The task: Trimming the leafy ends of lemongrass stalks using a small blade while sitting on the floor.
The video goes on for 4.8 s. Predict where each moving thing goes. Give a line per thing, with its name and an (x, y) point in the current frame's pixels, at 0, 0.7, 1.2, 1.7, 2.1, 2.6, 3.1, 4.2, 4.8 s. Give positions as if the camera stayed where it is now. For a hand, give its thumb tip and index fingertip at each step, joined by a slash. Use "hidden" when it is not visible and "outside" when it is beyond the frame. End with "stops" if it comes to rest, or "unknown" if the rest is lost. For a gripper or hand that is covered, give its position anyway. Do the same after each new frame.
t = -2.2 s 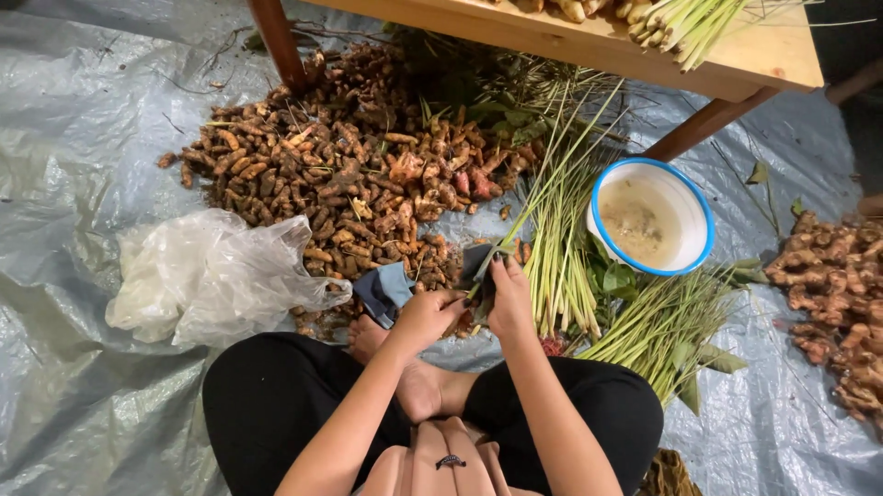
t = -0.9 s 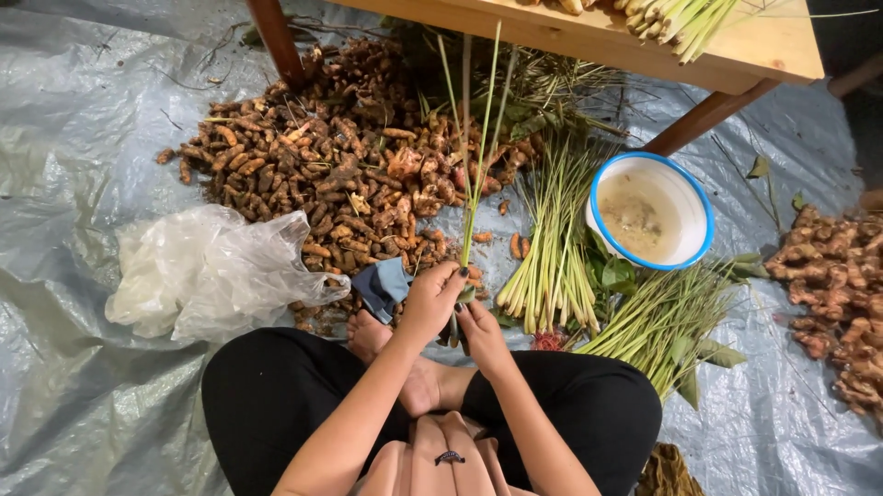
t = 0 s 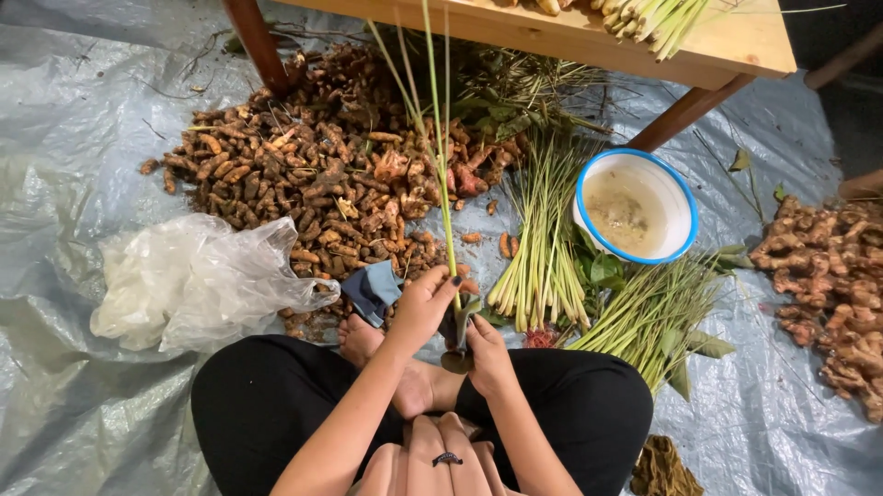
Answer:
long green lemongrass stalk: (443, 179) (443, 177) (453, 173) (426, 172) (451, 170) (441, 166) (445, 167) (426, 171) (423, 170)
dark gray-green cloth: (458, 333) (458, 332) (461, 331) (472, 319) (463, 326) (480, 318) (465, 330) (465, 328) (473, 333)
left hand: (461, 276)/(471, 275) (461, 286)/(467, 290) (469, 289)/(473, 288) (457, 289)/(464, 275) (461, 295)/(467, 281) (458, 294)/(463, 281) (459, 288)/(462, 281) stops
right hand: (468, 323)/(460, 311) (462, 317)/(459, 316) (464, 315)/(464, 316) (480, 306)/(477, 307) (467, 309)/(462, 304) (483, 316)/(485, 297) (472, 323)/(468, 300) (470, 309)/(469, 303) (482, 303)/(474, 303)

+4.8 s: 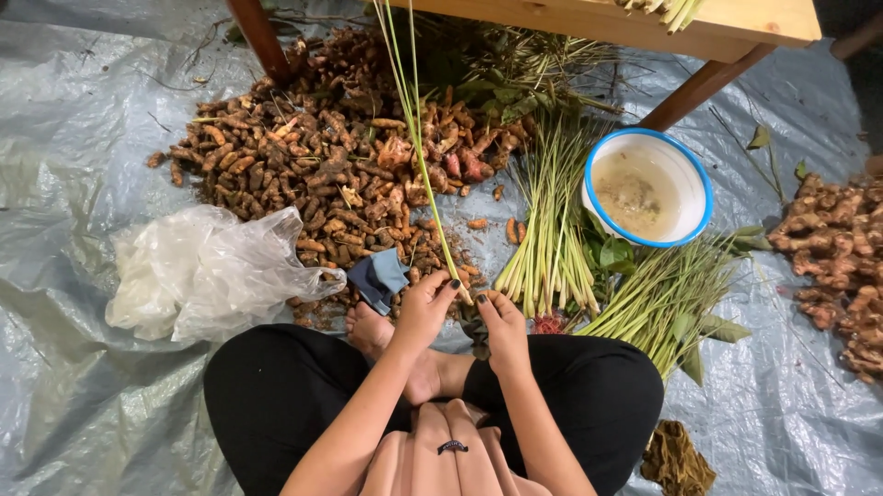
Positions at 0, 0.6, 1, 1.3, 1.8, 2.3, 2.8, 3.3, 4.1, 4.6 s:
long green lemongrass stalk: (422, 165) (434, 164) (431, 167) (436, 167) (429, 169) (446, 171) (517, 177) (533, 235) (516, 240) (520, 261)
dark gray-green cloth: (476, 329) (475, 323) (477, 325) (484, 322) (482, 326) (469, 330) (484, 300) (495, 292) (489, 284) (545, 249)
left hand: (455, 284)/(466, 278) (461, 288)/(470, 282) (463, 289)/(469, 283) (467, 287)/(469, 282) (460, 287)/(467, 281) (463, 286)/(466, 278) (473, 299)/(477, 293) (462, 326)/(463, 322) (444, 326)/(454, 335) (408, 347)/(417, 361)
right hand: (485, 299)/(477, 299) (486, 306)/(480, 303) (478, 313)/(474, 296) (480, 306)/(477, 301) (503, 296)/(494, 291) (474, 308)/(470, 305) (492, 291)/(492, 276) (504, 277)/(497, 278) (500, 266)/(495, 263) (561, 231)/(547, 224)

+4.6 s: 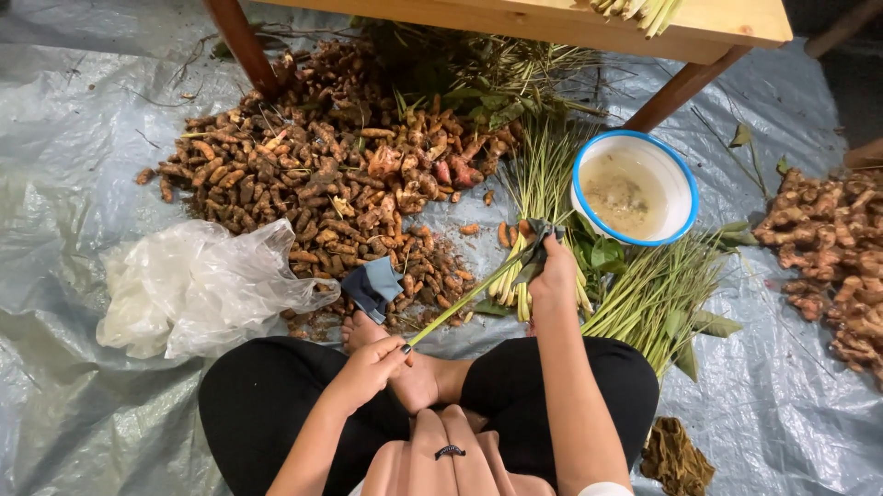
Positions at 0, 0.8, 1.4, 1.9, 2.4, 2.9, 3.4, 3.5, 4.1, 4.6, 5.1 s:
long green lemongrass stalk: (510, 262) (497, 255) (491, 220) (504, 248) (505, 284) (516, 276) (498, 288) (458, 279) (512, 252) (525, 246) (522, 190)
dark gray-green cloth: (535, 249) (494, 276) (466, 301) (462, 291) (474, 310) (526, 271) (574, 249) (580, 255) (485, 288) (501, 281) (457, 312)
left hand: (403, 352)/(412, 365) (430, 331)/(438, 340) (449, 313)/(462, 312) (457, 321)/(469, 326) (452, 334)/(460, 332) (423, 348)/(432, 347) (386, 356)/(396, 366) (381, 349)/(393, 352) (463, 320)/(473, 320) (464, 346)/(468, 349) (448, 339)/(442, 300)
right hand: (551, 231)/(536, 225) (518, 267)/(513, 255) (488, 295)/(477, 284) (491, 293)/(475, 288) (491, 290)/(482, 286) (549, 251)/(539, 249) (598, 236)/(590, 228) (610, 254)/(598, 236) (505, 264)/(497, 262) (520, 255)/(513, 251) (479, 300)/(469, 295)

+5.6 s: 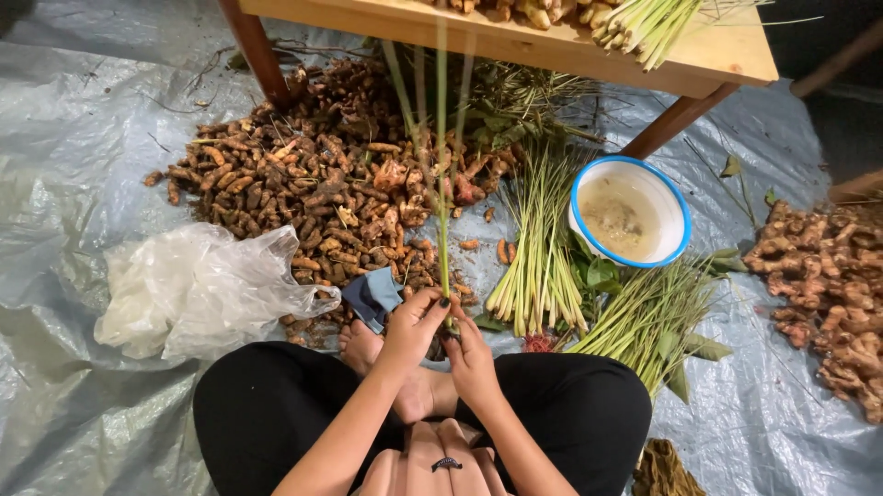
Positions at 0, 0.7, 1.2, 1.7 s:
long green lemongrass stalk: (443, 186) (440, 177) (464, 184) (525, 155)
dark gray-green cloth: (444, 339) (450, 344) (470, 358) (480, 326)
left hand: (450, 300)/(459, 305) (453, 301)/(464, 288) (475, 307)/(484, 300) (495, 274)/(510, 259)
right hand: (447, 338)/(445, 319) (458, 337)/(452, 343) (483, 315)/(464, 317) (478, 316)/(472, 313)

